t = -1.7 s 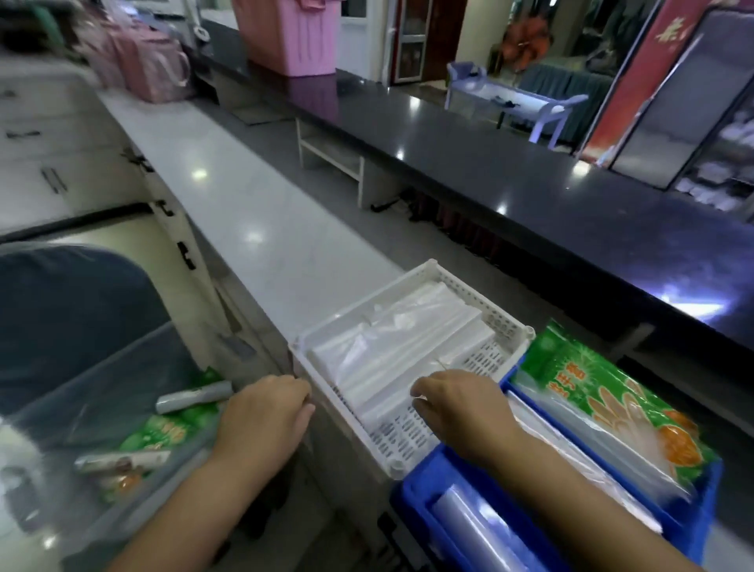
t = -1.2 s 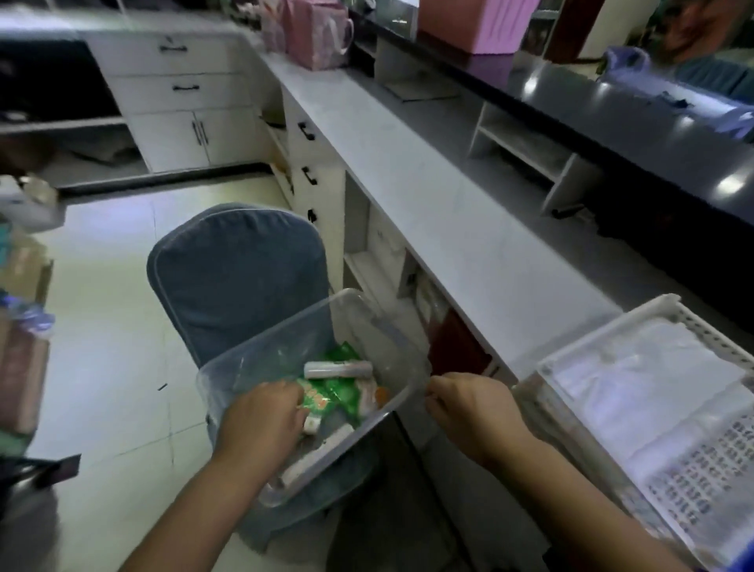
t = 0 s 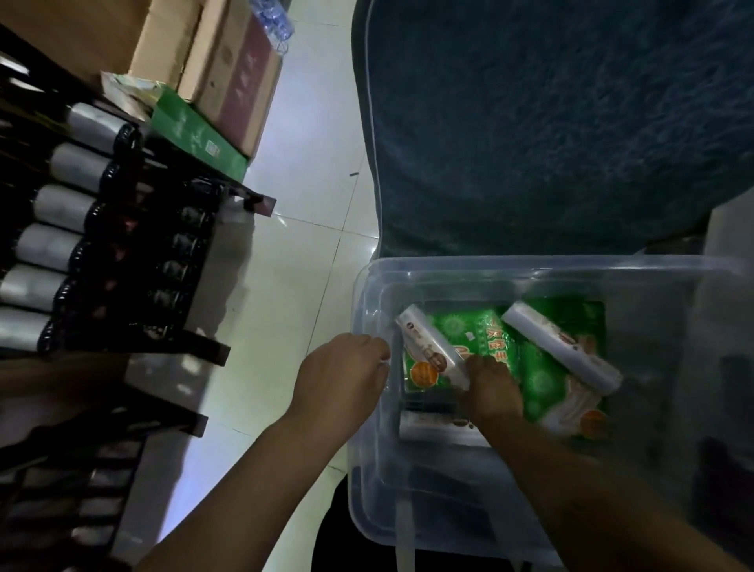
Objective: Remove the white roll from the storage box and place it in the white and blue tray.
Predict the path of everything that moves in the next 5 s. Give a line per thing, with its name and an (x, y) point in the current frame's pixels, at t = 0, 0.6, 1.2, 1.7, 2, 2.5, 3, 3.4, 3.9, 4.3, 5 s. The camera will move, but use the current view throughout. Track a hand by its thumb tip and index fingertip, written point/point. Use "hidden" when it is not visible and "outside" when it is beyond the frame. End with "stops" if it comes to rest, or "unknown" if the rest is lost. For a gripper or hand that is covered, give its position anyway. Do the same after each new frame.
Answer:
white roll with printed label: (432, 348) (484, 402) (499, 398) (487, 415) (469, 526) hidden hidden hidden hidden hidden hidden
white roll with printed label: (562, 347) (562, 347) (549, 338) (575, 389) (670, 548) hidden hidden hidden hidden hidden hidden
left hand: (380, 361)/(382, 365) (414, 404)/(447, 352) (426, 422)/(448, 382) (407, 445)/(424, 394) (367, 516)/(391, 450) unknown
right hand: (453, 388)/(467, 367) (508, 445)/(496, 422) (584, 361)/(589, 344) (580, 451)/(618, 424) outside unknown

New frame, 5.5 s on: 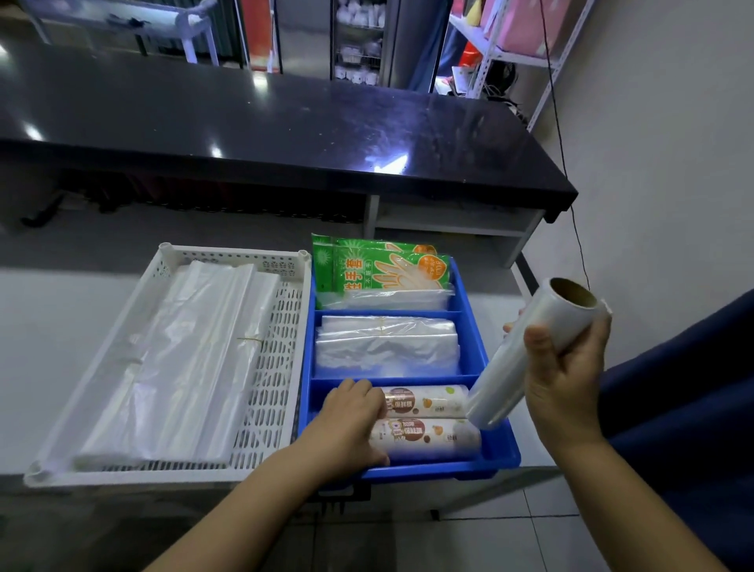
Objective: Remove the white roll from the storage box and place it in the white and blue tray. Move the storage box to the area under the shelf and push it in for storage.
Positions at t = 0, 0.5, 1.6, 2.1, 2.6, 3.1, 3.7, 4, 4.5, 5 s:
white roll with printed label: (422, 439) (404, 445) hidden (381, 550) hidden hidden hidden hidden hidden hidden
plain plastic film roll: (533, 354) (459, 346) (398, 412) stops
left hand: (395, 452)/(387, 412) (365, 437)/(367, 398) (299, 499)/(300, 440) outside unknown
right hand: (535, 328)/(569, 288) (432, 350)/(459, 299) (360, 430)/(350, 408) outside outside outside outside outside outside outside

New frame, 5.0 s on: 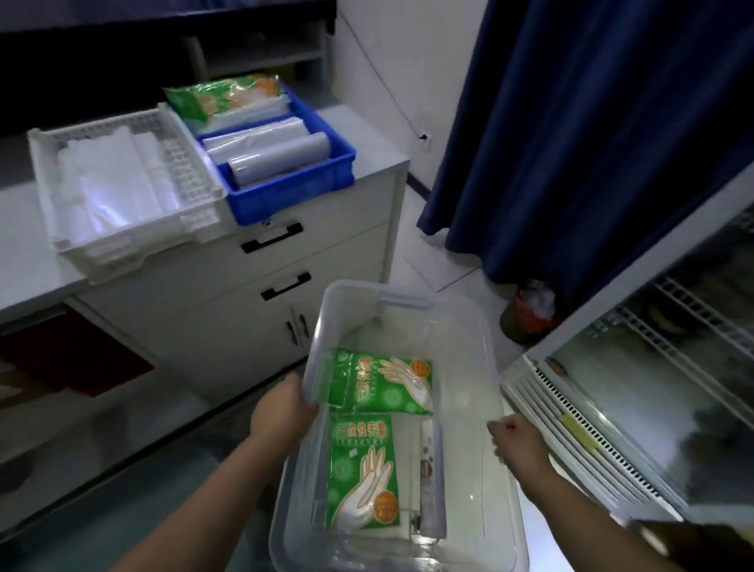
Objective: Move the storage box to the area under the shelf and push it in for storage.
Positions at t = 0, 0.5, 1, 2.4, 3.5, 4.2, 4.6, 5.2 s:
clear plastic storage box: (401, 430) (480, 332) (494, 207) (394, 83) (303, 44) (230, 36) (174, 29) (88, 10)
left hand: (313, 397)/(300, 395) (411, 276)/(401, 274) (439, 144)/(431, 140) (357, 52)/(356, 52) (270, 23)/(269, 24) (198, 21)/(196, 25) (139, 15)/(137, 12) outside
right hand: (490, 428)/(491, 436) (577, 310)/(577, 318) (571, 177)/(571, 181) (429, 44)/(432, 45) (318, 8)/(323, 9) (240, 1)/(244, 1) outside outside

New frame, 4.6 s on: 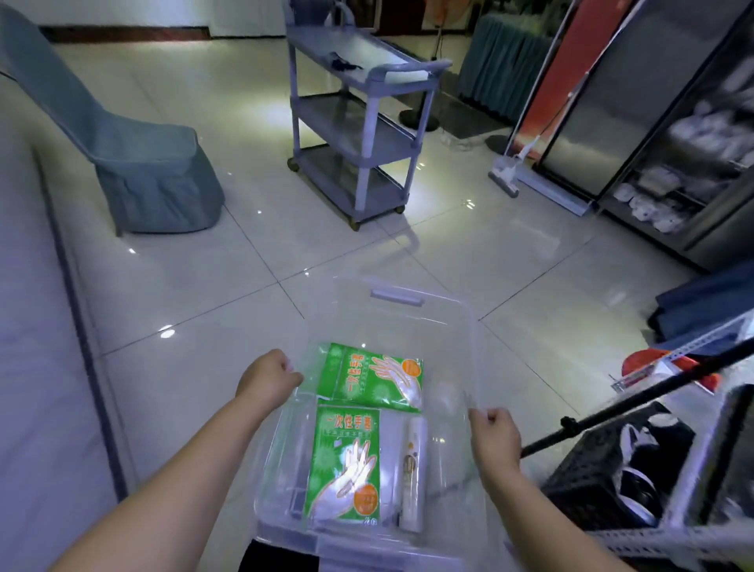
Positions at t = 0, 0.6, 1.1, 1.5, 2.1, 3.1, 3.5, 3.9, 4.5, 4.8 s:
clear plastic storage box: (375, 425) (380, 255) (463, 210) (519, 202) (582, 225) (576, 326) (574, 331) stops
clear plastic box lid: hidden (649, 399) (649, 399) (649, 399) (649, 399) (649, 399) (649, 399) (649, 399) (662, 399) (666, 364)
left hand: (296, 377)/(289, 375) (332, 212)/(328, 208) (428, 174)/(425, 165) (496, 167)/(493, 158) (573, 196)/(571, 189) (562, 299)/(562, 296) (558, 305)/(559, 303) (605, 302)/(608, 305) (617, 311)/(622, 314) (635, 320)/(639, 322)
right hand: (478, 414)/(478, 425) (447, 263)/(447, 268) (517, 225)/(515, 229) (566, 219)/(563, 225) (619, 252)/(620, 248) (600, 351)/(598, 355) (596, 358)/(597, 363) (648, 345)/(649, 347) (686, 380)/(672, 386) (637, 327)/(638, 333)

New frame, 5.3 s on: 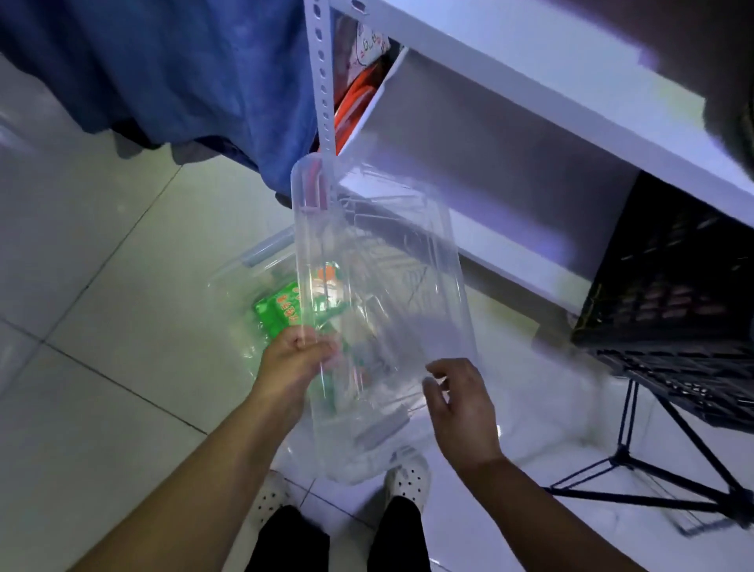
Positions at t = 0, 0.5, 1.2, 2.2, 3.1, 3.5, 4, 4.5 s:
clear plastic storage box: (324, 348) (324, 348) (324, 348) (311, 330) (310, 325) (333, 324) (342, 328) (342, 328)
clear plastic box lid: (383, 301) (328, 356) (320, 336) (312, 322) (310, 318) (336, 318) (349, 327) (350, 325)
left hand: (339, 349)/(322, 339) (258, 395)/(256, 393) (266, 398)/(266, 409) (331, 413)/(326, 360) (329, 425)/(324, 372) (338, 398)/(344, 366) (259, 287)/(243, 277) (248, 280)/(240, 268)
right hand: (428, 376)/(427, 370) (414, 353)/(429, 341) (403, 337)/(405, 323) (384, 399)/(390, 415) (393, 400)/(389, 415) (409, 370)/(423, 358) (309, 325)/(307, 291) (325, 312)/(322, 285)

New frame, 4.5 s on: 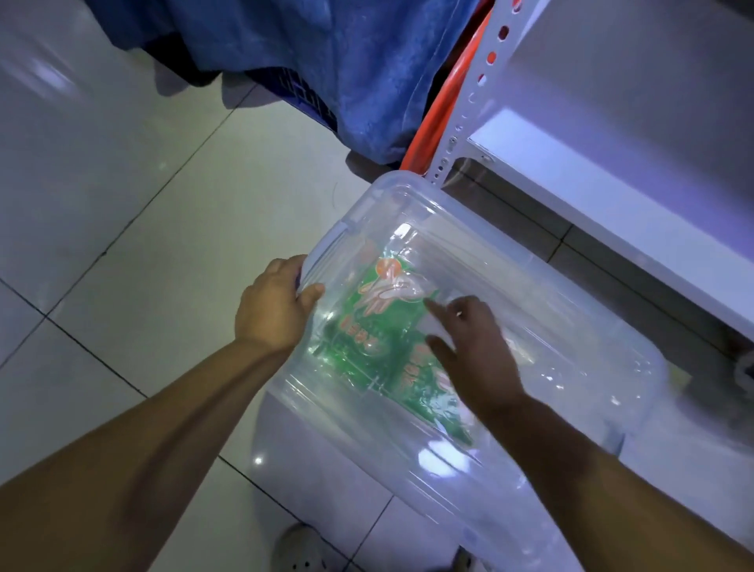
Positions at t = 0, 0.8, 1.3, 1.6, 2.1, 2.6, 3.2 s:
clear plastic storage box: (459, 372) (518, 463) hidden hidden outside outside outside
clear plastic box lid: (459, 363) (521, 450) hidden hidden outside outside outside
left hand: (318, 279)/(307, 258) (276, 403)/(253, 395) unknown
right hand: (431, 342)/(431, 300) outside unknown

